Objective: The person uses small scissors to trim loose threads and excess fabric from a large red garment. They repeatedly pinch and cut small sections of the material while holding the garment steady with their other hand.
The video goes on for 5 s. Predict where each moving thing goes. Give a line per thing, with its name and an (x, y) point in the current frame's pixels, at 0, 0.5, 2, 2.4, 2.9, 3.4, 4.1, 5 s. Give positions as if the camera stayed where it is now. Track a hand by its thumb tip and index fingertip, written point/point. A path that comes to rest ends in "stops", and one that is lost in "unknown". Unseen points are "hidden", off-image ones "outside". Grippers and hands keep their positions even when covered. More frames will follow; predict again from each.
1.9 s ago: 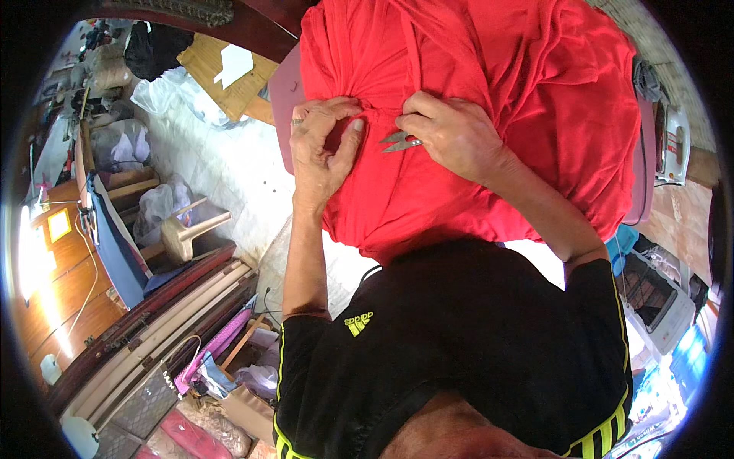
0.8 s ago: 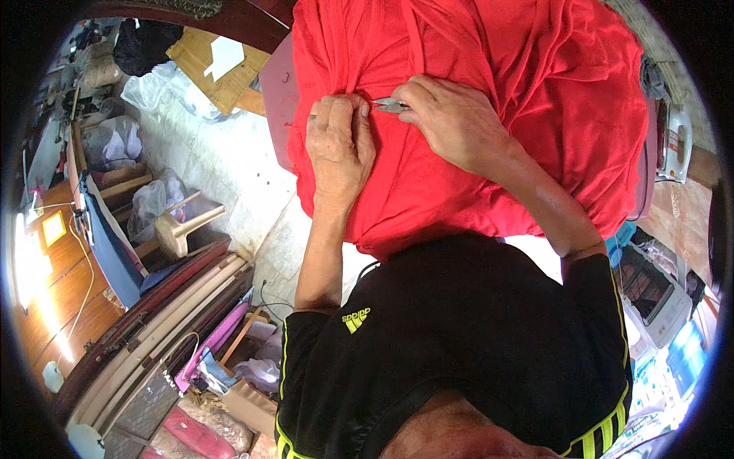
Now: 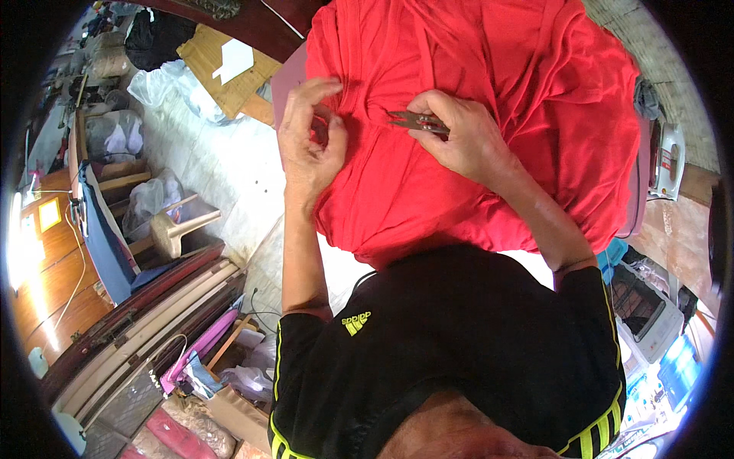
small thread snips: (419, 122) (409, 111) (426, 94) (444, 99) (510, 148) (406, 49) (444, 47) (472, 75)
large red garment: (468, 120) (467, 113) (453, 122) (458, 136) (455, 118) (466, 130) (470, 133) (466, 122)
left hand: (342, 115)/(342, 90) (383, 122)/(382, 105) (387, 105)/(395, 104) (389, 144)/(387, 137) (478, 178)/(477, 129) (506, 190)/(516, 167) (391, 99)/(375, 91) (331, 94)/(318, 67)
right hand: (414, 132)/(415, 111) (396, 124)/(402, 112) (411, 114)/(403, 96) (427, 123)/(413, 96) (485, 161)/(484, 153) (417, 56)/(406, 42) (458, 52)/(440, 40) (470, 77)/(460, 68)

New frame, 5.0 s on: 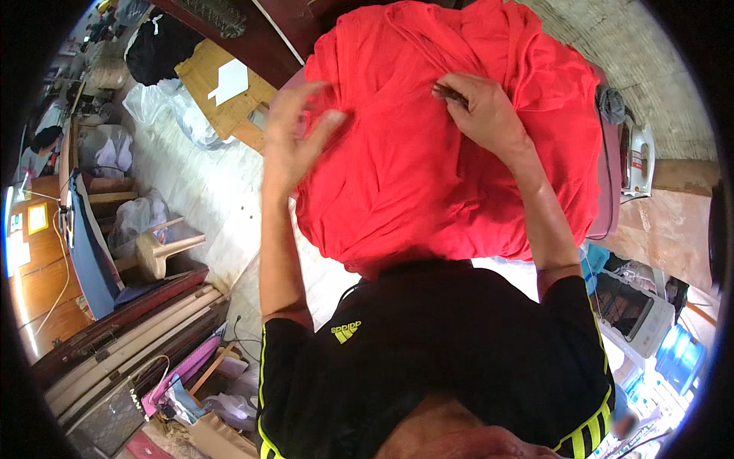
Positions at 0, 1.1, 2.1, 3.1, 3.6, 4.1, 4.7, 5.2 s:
small thread snips: (450, 94) (364, 112) (368, 118) (388, 105) (371, 131) (380, 122) (378, 104) (374, 102)
large red garment: (445, 135) (430, 130) (431, 133) (423, 130) (423, 129) stops
left hand: (328, 110)/(319, 85) (349, 112)/(344, 108) (345, 121)/(341, 122) (348, 139)/(346, 130) (341, 138)/(337, 138) (328, 129)/(323, 117) (342, 113)/(345, 105) (324, 106)/(326, 98)
right hand: (448, 96)/(440, 88) (366, 118)/(375, 108) (374, 123)/(379, 114) (380, 123)/(379, 97) (376, 137)/(378, 125) (379, 132)/(380, 114) (384, 111)/(381, 98) (381, 112)/(382, 99)

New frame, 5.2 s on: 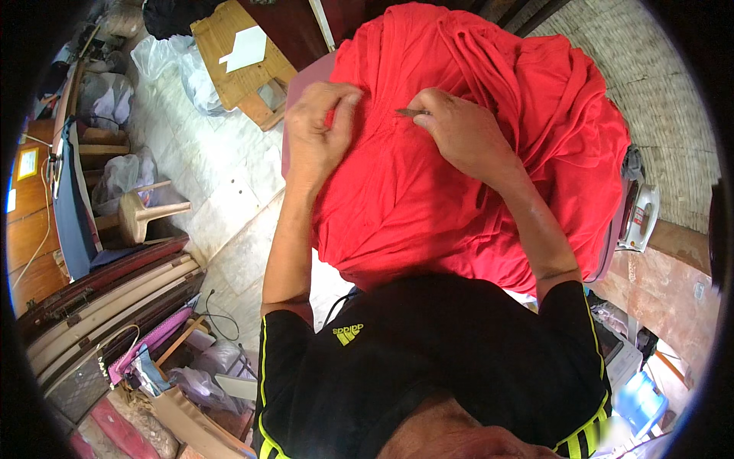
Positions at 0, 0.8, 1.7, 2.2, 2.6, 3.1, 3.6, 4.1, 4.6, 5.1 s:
small thread snips: (411, 112) (491, 158) (513, 182) (492, 167) (471, 196) (477, 182) (459, 172) (454, 168) (457, 180) (465, 189)
large red garment: (461, 151) (482, 160) (485, 180) (490, 176) (480, 172) (476, 171) (473, 173) (475, 176) (481, 172) (481, 167)
left hand: (355, 104)/(359, 96) (408, 155)/(406, 139) (401, 202)/(413, 191) (440, 138)/(458, 125) (408, 156)/(427, 150) (436, 167)/(438, 163) (436, 167)/(438, 165) (439, 162)/(437, 160) (335, 127)/(347, 100) (417, 176)/(427, 169)
right hand: (415, 124)/(419, 111) (473, 163)/(478, 140) (488, 181)/(497, 165) (478, 169)/(488, 151) (476, 187)/(481, 184) (473, 194)/(482, 169) (475, 188)/(473, 178) (468, 182)/(470, 176) (469, 191)/(469, 178) (474, 196)/(474, 189)

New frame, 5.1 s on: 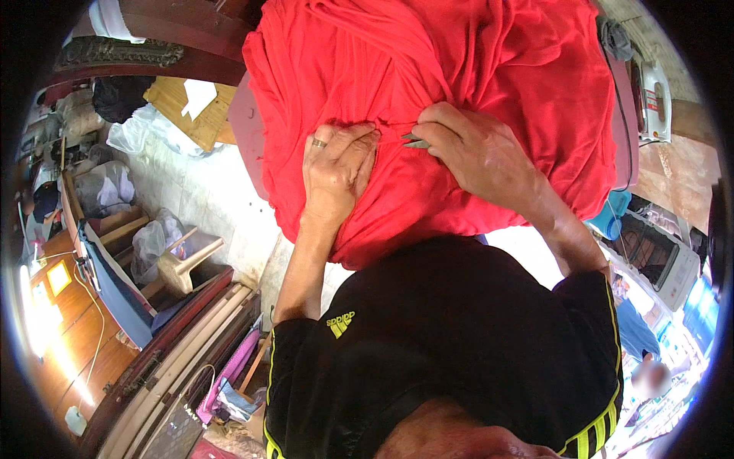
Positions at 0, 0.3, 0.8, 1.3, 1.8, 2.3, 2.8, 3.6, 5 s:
small thread snips: (417, 142) (419, 143) (421, 117) (418, 112) (441, 104) (411, 115) (424, 106) (400, 109) (467, 121)
large red garment: (429, 109) (427, 110) (426, 100) (422, 96) (417, 101) (415, 99) (420, 98) (414, 102) (421, 127)
left hand: (371, 147)/(375, 137) (373, 146)/(375, 136) (391, 126)/(387, 113) (401, 124)/(400, 114) (391, 112)/(400, 112) (384, 105)/(397, 109) (372, 108)/(385, 95) (377, 111)/(392, 103) (381, 197)/(376, 193)
right hand: (431, 145)/(428, 137) (431, 151)/(425, 136) (402, 126)/(407, 114) (419, 114)/(418, 101) (410, 120)/(404, 97) (414, 105)/(400, 101) (423, 118)/(425, 96) (407, 117)/(407, 99) (440, 123)/(446, 120)

